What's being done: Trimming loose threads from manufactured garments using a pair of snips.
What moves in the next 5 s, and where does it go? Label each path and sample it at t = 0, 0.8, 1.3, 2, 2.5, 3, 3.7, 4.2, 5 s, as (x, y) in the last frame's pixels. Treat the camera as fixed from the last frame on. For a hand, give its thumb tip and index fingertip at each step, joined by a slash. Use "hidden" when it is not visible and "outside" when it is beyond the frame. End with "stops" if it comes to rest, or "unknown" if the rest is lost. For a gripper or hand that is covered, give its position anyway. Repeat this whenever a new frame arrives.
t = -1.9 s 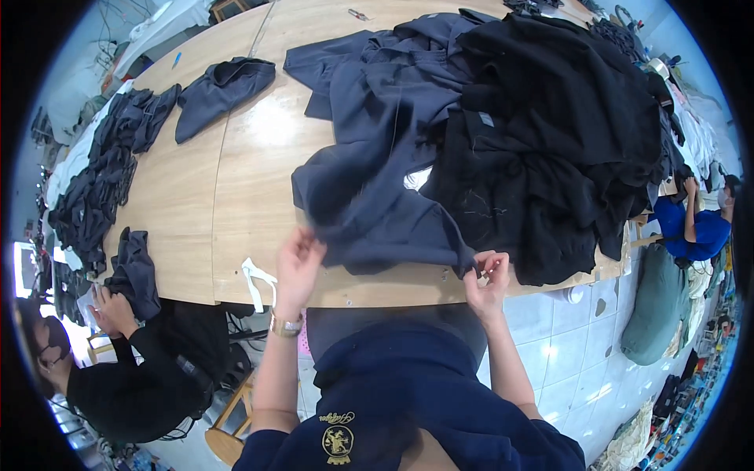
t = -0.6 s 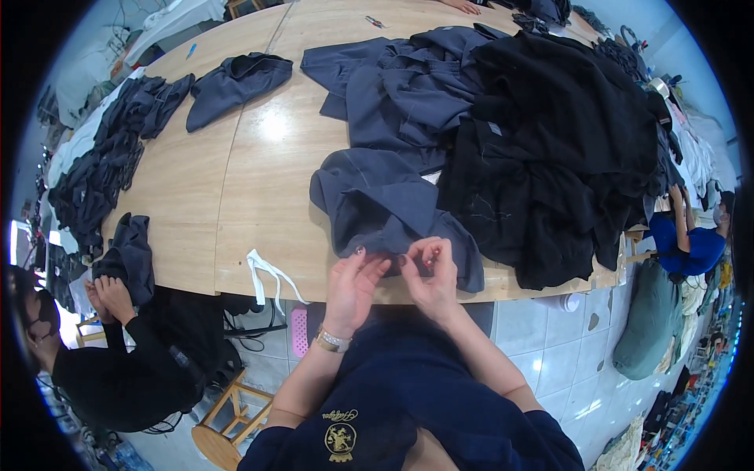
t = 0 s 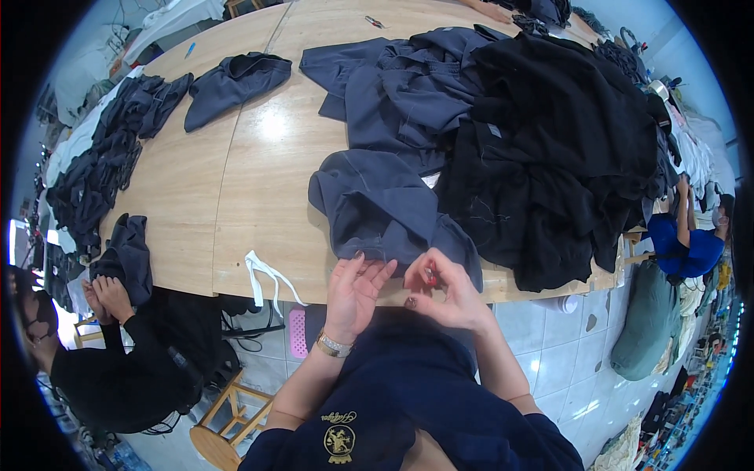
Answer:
red-handled thread snips: (431, 274) (403, 258) (399, 257) (402, 258) (417, 247) (396, 274) (397, 258) stops
right hand: (410, 299)/(430, 286) (402, 265)/(424, 264) (399, 268)/(419, 262) (401, 266)/(422, 264) (402, 262)/(421, 259) (386, 288)/(393, 273) (396, 267)/(410, 264) (397, 269)/(412, 266) (395, 270)/(417, 263)

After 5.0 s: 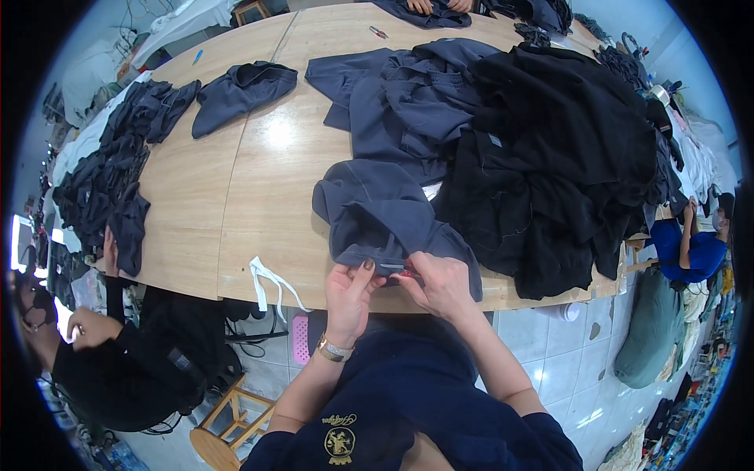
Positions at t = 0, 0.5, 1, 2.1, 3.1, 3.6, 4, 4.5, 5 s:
red-handled thread snips: (398, 267) (398, 265) (404, 260) (432, 268) (451, 242) (421, 239) (413, 253) stops
left hand: (368, 262)/(368, 255) (370, 265)/(370, 256) (366, 263)/(371, 253) (369, 267)/(372, 259) (397, 250)/(398, 251) (378, 241)/(384, 233) (377, 242)/(387, 234) stops
right hand: (395, 277)/(417, 270) (394, 273)/(415, 270) (396, 274)/(415, 268) (427, 264)/(420, 254) (434, 239)/(434, 234) (417, 254)/(430, 247) (409, 267)/(427, 255) stops

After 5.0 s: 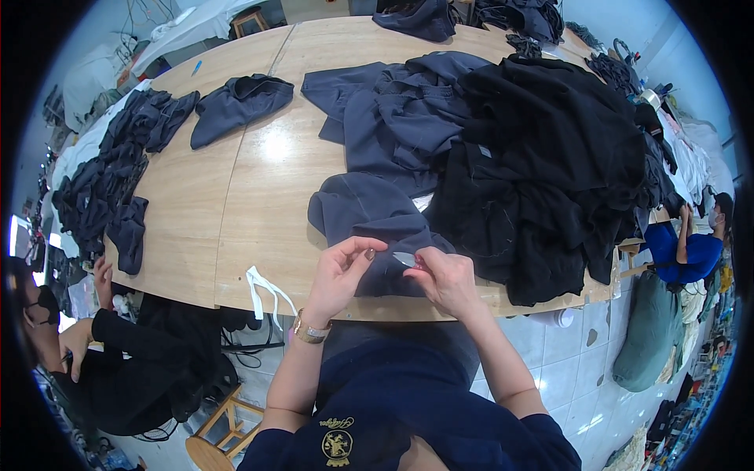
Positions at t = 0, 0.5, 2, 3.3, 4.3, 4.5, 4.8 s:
red-handled thread snips: (409, 260) (392, 281) (403, 266) (411, 264) (402, 262) stops
left hand: (372, 252)/(383, 248) (379, 254)/(385, 246) (377, 252)/(377, 236) stops
right hand: (403, 275)/(419, 262) (400, 280)/(400, 267) (401, 277)/(421, 271) stops

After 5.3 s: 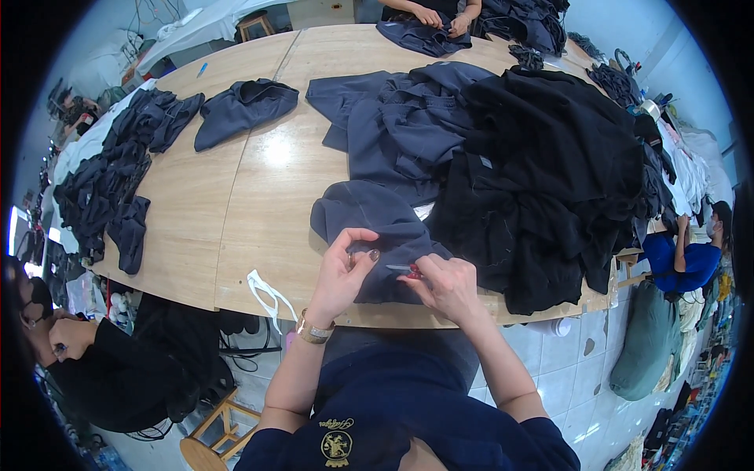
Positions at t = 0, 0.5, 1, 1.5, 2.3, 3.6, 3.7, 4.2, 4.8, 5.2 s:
red-handled thread snips: (405, 270) (409, 269) (426, 252) (392, 248) (518, 241) (504, 221) (517, 242) (496, 237) (474, 255) (465, 272)
grey shorts: (381, 234) (380, 233) (378, 234) (373, 242) (402, 262) (413, 275) (421, 280) (412, 266) (368, 219) (368, 231)
left hand: (376, 255)/(375, 239) (376, 254)/(374, 236) (382, 265)/(381, 249) (389, 288)/(380, 285) (337, 223)/(328, 218) (425, 358)/(431, 346) (398, 315)/(398, 311) (331, 237)/(335, 220) (320, 300)/(318, 269) (345, 322)/(325, 289)
right hand: (401, 281)/(423, 275) (405, 279)/(422, 274) (415, 264)/(434, 260) (394, 266)/(404, 245) (491, 240)/(500, 255) (479, 217)/(488, 228) (490, 241)/(501, 250) (482, 258)/(492, 247) (466, 271)/(472, 255) (459, 287)/(464, 270)

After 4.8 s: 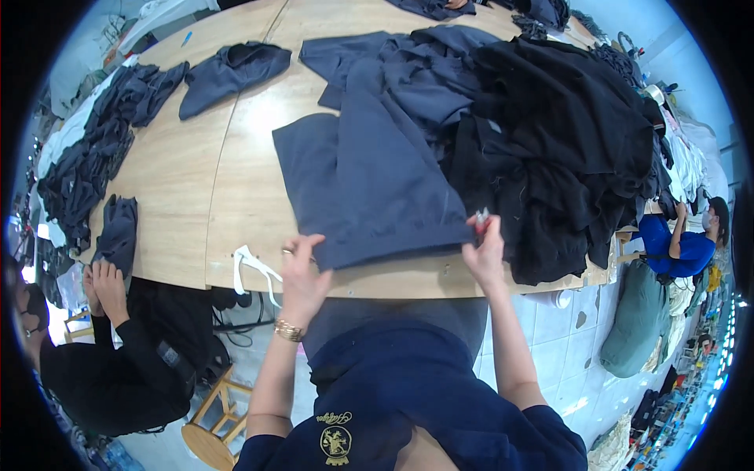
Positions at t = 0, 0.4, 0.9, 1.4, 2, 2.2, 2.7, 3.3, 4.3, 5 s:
red-handled thread snips: (481, 223) (470, 240) (486, 219) (477, 232) (482, 235) (452, 224) (403, 226) (403, 227) (505, 213) (553, 204)
grey shorts: (371, 183) (365, 195) (372, 178) (379, 182) (386, 185) (391, 187) (397, 194) (395, 190) (385, 185) (197, 45)
left hand: (320, 271)/(318, 237) (346, 293)/(324, 259) (443, 264)/(449, 220) (413, 271)/(408, 250) (364, 193)/(361, 180) (373, 202)/(370, 188) (382, 221)/(379, 194) (382, 222)/(375, 188) (381, 225)/(393, 197) (330, 102)/(325, 74)
right hand: (472, 239)/(478, 222) (463, 255)/(469, 238) (463, 228)/(469, 223) (459, 238)/(464, 233) (464, 237)/(472, 236) (442, 234)/(453, 239) (401, 238)/(419, 243) (401, 237)/(418, 240) (499, 219)/(502, 232) (537, 207)/(550, 209)

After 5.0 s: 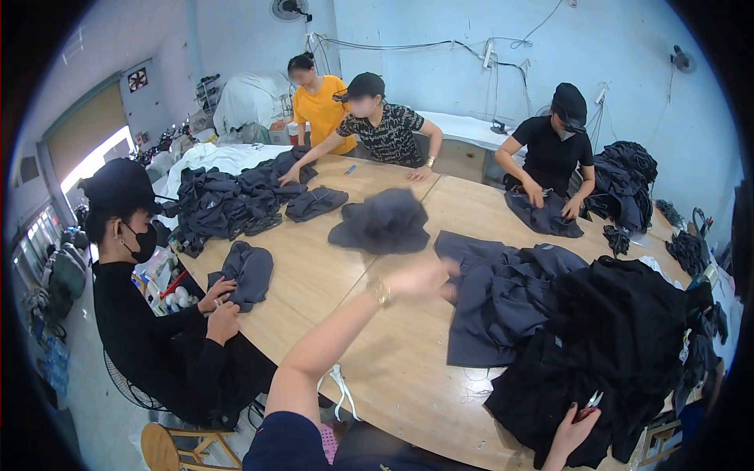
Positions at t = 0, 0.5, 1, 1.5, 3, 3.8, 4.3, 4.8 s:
red-handled thread snips: (590, 405) (593, 380) (543, 382) (569, 435) (467, 319) (563, 369) (481, 399) (465, 440)
grey shorts: (389, 218) (419, 235) stops
grey shorts: (489, 318) (489, 318) (489, 318) (496, 324) (511, 370) (532, 351) (454, 367) (465, 367)
left hand: (451, 296)/(454, 273) (433, 420)/(444, 408) (476, 408)/(482, 386) (442, 351)/(443, 343) (419, 398)/(437, 400) (385, 368)/(396, 369) (425, 421)/(428, 424) (430, 384)/(438, 387)
right hand: (576, 407)/(587, 409) (587, 386)/(591, 386) (542, 391)/(547, 391) (556, 430)/(562, 437) (450, 329)/(461, 324) (530, 388)/(547, 381) (469, 412)/(486, 408) (460, 438)/(469, 436)

